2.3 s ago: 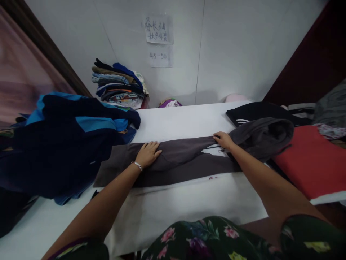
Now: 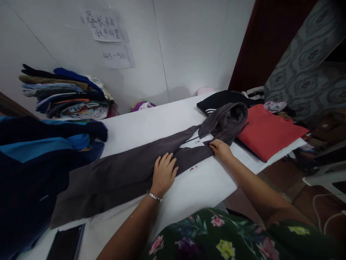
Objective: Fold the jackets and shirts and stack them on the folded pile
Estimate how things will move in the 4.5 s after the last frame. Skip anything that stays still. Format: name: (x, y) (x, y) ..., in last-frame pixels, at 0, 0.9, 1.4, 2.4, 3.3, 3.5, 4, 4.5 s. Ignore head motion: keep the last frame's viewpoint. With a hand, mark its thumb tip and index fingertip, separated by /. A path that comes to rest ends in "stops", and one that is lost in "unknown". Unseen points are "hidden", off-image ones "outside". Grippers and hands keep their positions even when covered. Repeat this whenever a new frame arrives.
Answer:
dark gray and white hoodie: (161, 155) (156, 159) (159, 157) (172, 159) (160, 158) (159, 160) (159, 159) (155, 167)
left hand: (176, 167)/(177, 161) (175, 166)/(172, 155) (175, 166)/(170, 155) (122, 166)/(111, 163) (157, 164)/(152, 156) stops
right hand: (210, 145)/(208, 146) (175, 164)/(172, 150) (203, 153)/(204, 144) (168, 158)/(165, 149) (170, 157)/(167, 148) (200, 136)/(198, 127) (236, 115)/(241, 114) (175, 145)/(168, 137)

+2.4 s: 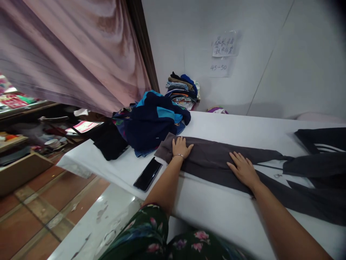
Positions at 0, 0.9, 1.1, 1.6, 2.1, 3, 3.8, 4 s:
dark gray and white hoodie: (232, 166) (222, 158) (221, 158) (220, 158) (216, 161) (217, 161) (227, 163) (222, 160)
left hand: (193, 144)/(186, 139) (217, 161)/(215, 152) (215, 159)/(213, 150) (216, 159)/(214, 150) (216, 160)/(214, 152) (235, 149)/(230, 146) (317, 121)/(311, 121) (261, 127)/(259, 124)
right hand: (229, 163)/(229, 154) (234, 164)/(233, 153) (292, 166)/(294, 154) outside (252, 155)/(248, 143) (312, 209)/(301, 194) (260, 159)/(260, 160) (254, 182)/(248, 178)

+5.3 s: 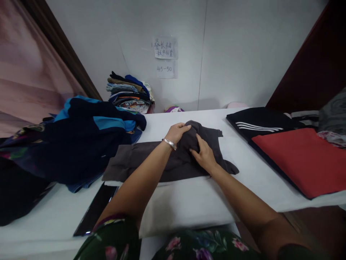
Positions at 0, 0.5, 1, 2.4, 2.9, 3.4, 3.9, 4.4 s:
left hand: (191, 126)/(189, 129) (185, 150)/(179, 146) (179, 150)/(176, 150) (172, 147)/(170, 142) (172, 144)/(174, 135) (180, 138)/(178, 143) (176, 141)/(174, 146) (179, 142)/(179, 139)
right hand: (192, 150)/(193, 137) (197, 147)/(196, 144) (197, 151)/(195, 150) (191, 158)/(187, 149) (206, 147)/(205, 139) (206, 132)/(206, 134) (205, 135)/(205, 135) (223, 140)/(221, 139)

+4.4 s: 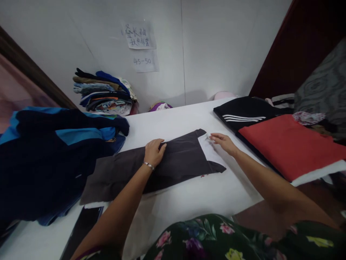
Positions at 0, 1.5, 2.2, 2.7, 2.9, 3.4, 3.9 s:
dark gray and white hoodie: (157, 168) (156, 167) (157, 167) (159, 167) (159, 168) (158, 167) (164, 168)
left hand: (166, 146)/(166, 142) (164, 167)/(169, 158) (175, 154)/(168, 145) (174, 156)/(165, 148) (174, 156)/(165, 148) unknown
right hand: (212, 137)/(209, 135) (212, 172)/(203, 166) (189, 158)/(186, 145) (188, 150)/(188, 142) (192, 143)/(194, 136) (192, 140)/(194, 133) (188, 143)/(188, 136)

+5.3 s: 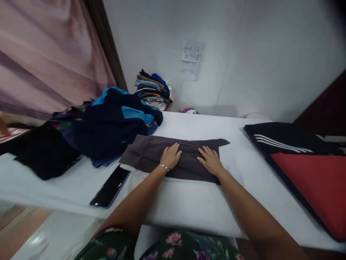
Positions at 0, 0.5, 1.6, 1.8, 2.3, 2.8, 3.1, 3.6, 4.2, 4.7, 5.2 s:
left hand: (180, 151)/(180, 145) (179, 151)/(179, 144) (145, 169)/(137, 162) (140, 173)/(133, 167) (136, 174)/(137, 170) (193, 157)/(192, 149) (193, 156)/(190, 149) (193, 156)/(193, 150) (188, 176)/(194, 163) (188, 173)/(194, 165) (187, 170)/(187, 159)
right hand: (198, 157)/(198, 149) (217, 158)/(219, 151) (191, 156)/(194, 147) (192, 157)/(194, 148) (187, 162)/(187, 151) (187, 166)/(186, 154) (203, 156)/(204, 147) (221, 149)/(219, 145) (229, 182)/(222, 169) (240, 185)/(227, 170) (202, 175)/(200, 160)

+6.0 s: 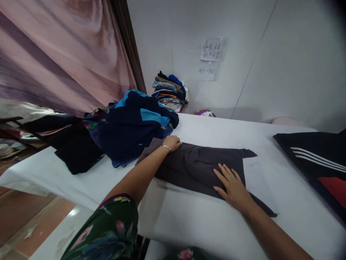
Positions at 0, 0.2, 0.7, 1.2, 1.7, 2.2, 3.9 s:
dark gray and white hoodie: (200, 170) (197, 170) (196, 169) (192, 167) (197, 170) (197, 169) (235, 169)
left hand: (183, 143)/(180, 144) (180, 143)/(177, 145) (181, 143)/(180, 142) (204, 160)/(206, 153) (194, 165)/(193, 156) (150, 183)/(151, 178) (246, 193)/(250, 176)
right hand: (215, 187)/(213, 171) (215, 187)/(213, 170) (215, 186)/(213, 170) (230, 156)/(231, 148) (235, 157)/(235, 152) (206, 168)/(203, 160) (237, 250)/(222, 233)

